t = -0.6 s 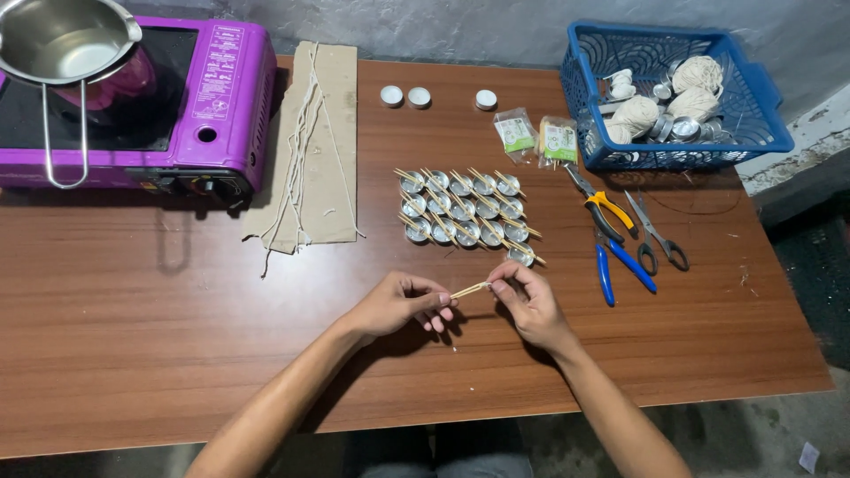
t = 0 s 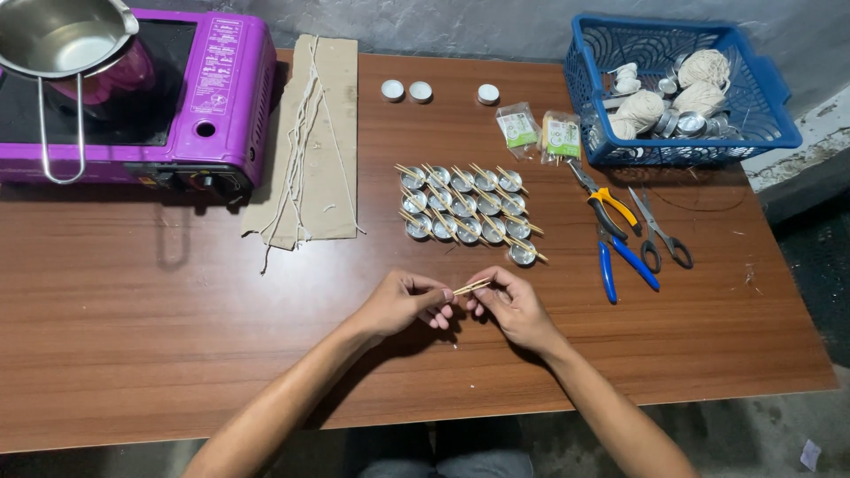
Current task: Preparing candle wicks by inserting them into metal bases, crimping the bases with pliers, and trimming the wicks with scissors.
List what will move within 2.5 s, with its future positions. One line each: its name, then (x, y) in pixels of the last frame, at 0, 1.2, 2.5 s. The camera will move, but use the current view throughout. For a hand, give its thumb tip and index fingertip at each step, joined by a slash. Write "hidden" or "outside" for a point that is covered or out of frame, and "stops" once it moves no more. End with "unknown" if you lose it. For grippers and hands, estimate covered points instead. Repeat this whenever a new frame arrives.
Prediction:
right hand: (476, 286)/(466, 279) (470, 300)/(456, 297) (476, 302)/(466, 298)

